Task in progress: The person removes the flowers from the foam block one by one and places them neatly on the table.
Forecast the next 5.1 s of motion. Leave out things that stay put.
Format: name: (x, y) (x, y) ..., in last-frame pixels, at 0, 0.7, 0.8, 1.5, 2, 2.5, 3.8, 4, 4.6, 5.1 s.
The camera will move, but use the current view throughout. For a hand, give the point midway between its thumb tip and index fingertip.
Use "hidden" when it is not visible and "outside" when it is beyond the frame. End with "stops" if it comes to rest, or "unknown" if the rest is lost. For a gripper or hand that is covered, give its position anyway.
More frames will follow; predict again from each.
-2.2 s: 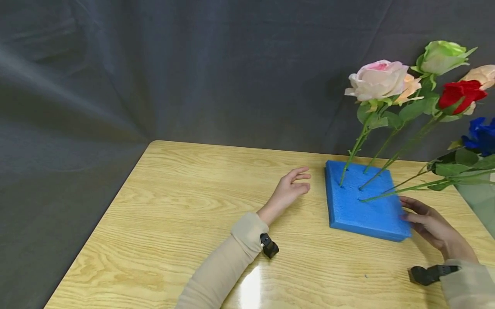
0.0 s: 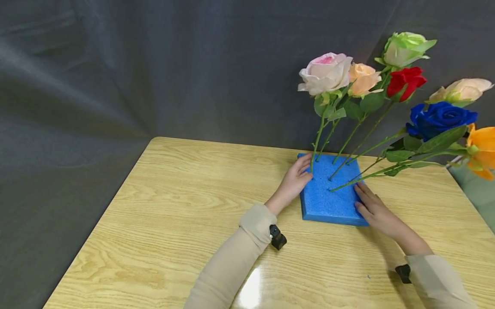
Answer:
pale pink rose: (325, 108) (311, 126) (309, 127) (301, 129) (305, 134) (309, 133) (297, 125) (295, 125) (288, 122) (285, 123)

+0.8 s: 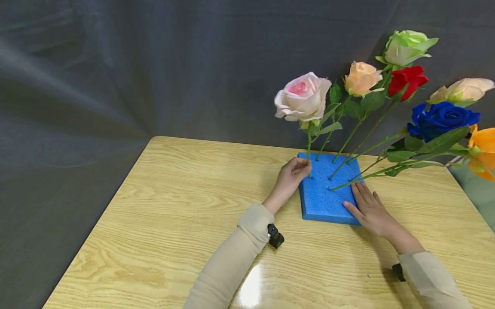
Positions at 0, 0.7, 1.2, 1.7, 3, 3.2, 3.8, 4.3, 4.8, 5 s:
pale pink rose: (309, 126) (301, 128) (306, 133) (309, 132) (297, 125) (295, 124) (288, 121) (285, 122) (283, 120) (281, 119)
left hand: (316, 164) (315, 165) (316, 165) (318, 166) (314, 163) (314, 162) (311, 161) (310, 160) (309, 159) (307, 157)

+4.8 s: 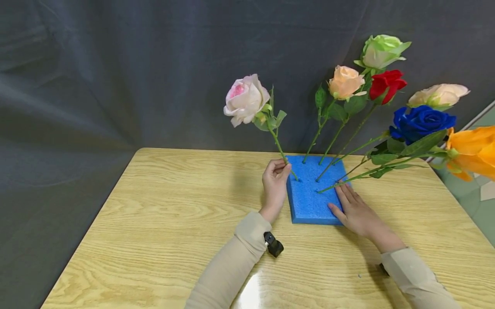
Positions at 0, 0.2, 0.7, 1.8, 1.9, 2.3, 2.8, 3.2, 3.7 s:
pale pink rose: (268, 124) (266, 123) (223, 110) (188, 129) (187, 129) (179, 135) (171, 139) (165, 142) (159, 148)
left hand: (295, 163) (293, 160) (271, 145) (233, 157) (229, 159) (214, 168) (194, 176) (181, 179) (166, 185)

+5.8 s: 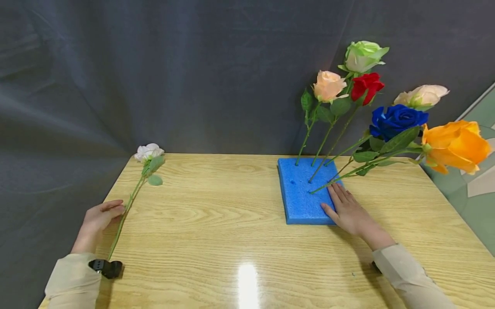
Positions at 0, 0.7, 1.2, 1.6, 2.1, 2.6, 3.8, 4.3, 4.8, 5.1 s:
orange rose: (402, 152) (402, 152) (402, 152) (402, 152) (402, 152) (402, 152) (402, 152) (394, 159) (332, 138) (271, 131)
left hand: (128, 203) (192, 185) (240, 190) (262, 190) (283, 183) (303, 183) (323, 185) (330, 187) (319, 184) (308, 179)

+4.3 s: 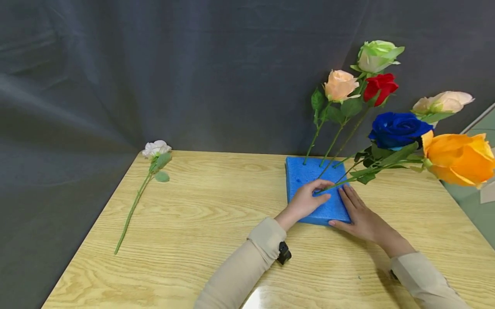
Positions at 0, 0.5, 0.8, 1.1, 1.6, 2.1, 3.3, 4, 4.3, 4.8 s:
orange rose: (406, 161) (342, 138) (280, 130) (280, 132) (269, 137) (258, 144) (252, 145) (248, 144) (235, 138) (241, 121)
left hand: (338, 189) (328, 185) (316, 180) (315, 180) (311, 182) (307, 182) (305, 181) (303, 179) (296, 166) (292, 161)

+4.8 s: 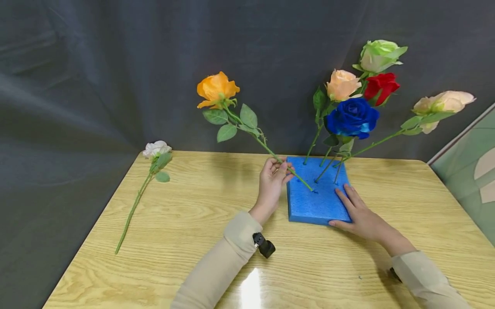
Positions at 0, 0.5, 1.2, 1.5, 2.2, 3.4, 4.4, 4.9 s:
orange rose: (240, 121) (234, 127) (223, 132) (220, 139) (209, 148) (178, 177) (171, 178) (170, 178)
left hand: (292, 161) (269, 162) (242, 169) (237, 173) (218, 181) (181, 196) (171, 196) (172, 196)

